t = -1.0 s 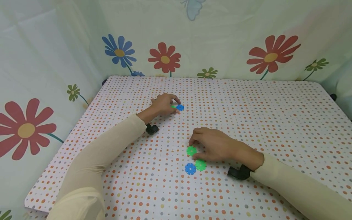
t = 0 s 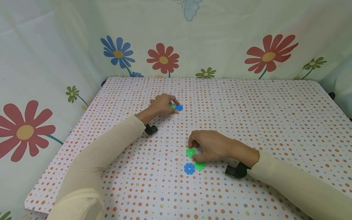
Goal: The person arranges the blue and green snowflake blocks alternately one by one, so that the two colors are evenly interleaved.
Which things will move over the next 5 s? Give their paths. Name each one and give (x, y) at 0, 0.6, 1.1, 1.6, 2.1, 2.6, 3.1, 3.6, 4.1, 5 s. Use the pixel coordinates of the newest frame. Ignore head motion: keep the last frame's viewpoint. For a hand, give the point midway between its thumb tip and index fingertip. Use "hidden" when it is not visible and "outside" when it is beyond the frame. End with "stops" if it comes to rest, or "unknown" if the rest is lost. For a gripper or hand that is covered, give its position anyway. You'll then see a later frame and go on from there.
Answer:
green snowflake block: (191, 153) (191, 153) (192, 136) (190, 127) (177, 131) (178, 132) (179, 132) (180, 128) (187, 112) (187, 107)
right hand: (199, 153) (199, 154) (201, 136) (203, 125) (191, 128) (184, 134) (186, 134) (187, 128) (194, 113) (194, 107)

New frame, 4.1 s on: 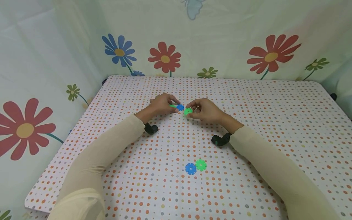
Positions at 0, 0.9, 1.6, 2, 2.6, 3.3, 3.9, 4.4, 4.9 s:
left hand: (187, 107) (187, 107) (186, 106) (186, 106) (186, 106) (186, 106) (187, 106) (193, 103) (197, 105)
right hand: (195, 113) (195, 107) (195, 107) (196, 107) (196, 107) (196, 107) (195, 107) (197, 106) (197, 140)

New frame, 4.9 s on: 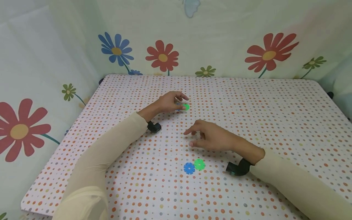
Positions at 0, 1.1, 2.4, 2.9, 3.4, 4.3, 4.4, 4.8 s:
blue snowflake block: (189, 168) (188, 170) (188, 173) (187, 172) (187, 170) (186, 158) (186, 156) (190, 137)
right hand: (194, 139) (196, 172) (195, 176) (195, 173) (195, 171) (195, 158) (195, 155) (200, 135)

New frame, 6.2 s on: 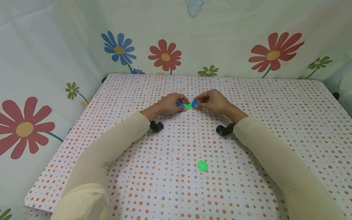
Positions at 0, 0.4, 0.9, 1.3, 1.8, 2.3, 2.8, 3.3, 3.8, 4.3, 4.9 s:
right hand: (203, 104) (204, 104) (203, 105) (203, 105) (203, 106) (203, 106) (203, 104) (202, 114) (203, 144) (210, 163) (207, 166)

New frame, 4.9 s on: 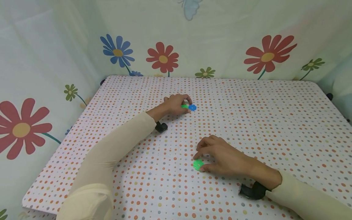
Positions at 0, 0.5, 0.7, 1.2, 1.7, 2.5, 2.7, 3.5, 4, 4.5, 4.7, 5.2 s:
green snowflake block: (199, 165) (199, 165) (199, 165) (200, 166) (199, 167) (199, 168) (198, 168) (204, 145) (207, 129) (206, 126) (206, 126) (205, 122)
right hand: (205, 166) (205, 167) (206, 168) (207, 167) (205, 168) (205, 170) (205, 169) (211, 144) (215, 126) (212, 125) (212, 127) (212, 122)

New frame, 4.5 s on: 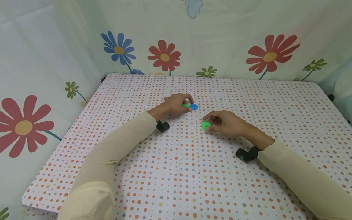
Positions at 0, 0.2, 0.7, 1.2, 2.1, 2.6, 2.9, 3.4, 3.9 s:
green snowflake block: (206, 125) (206, 126) (205, 122) (204, 106) (203, 108) stops
right hand: (213, 125) (213, 126) (213, 122) (212, 107) (210, 108) stops

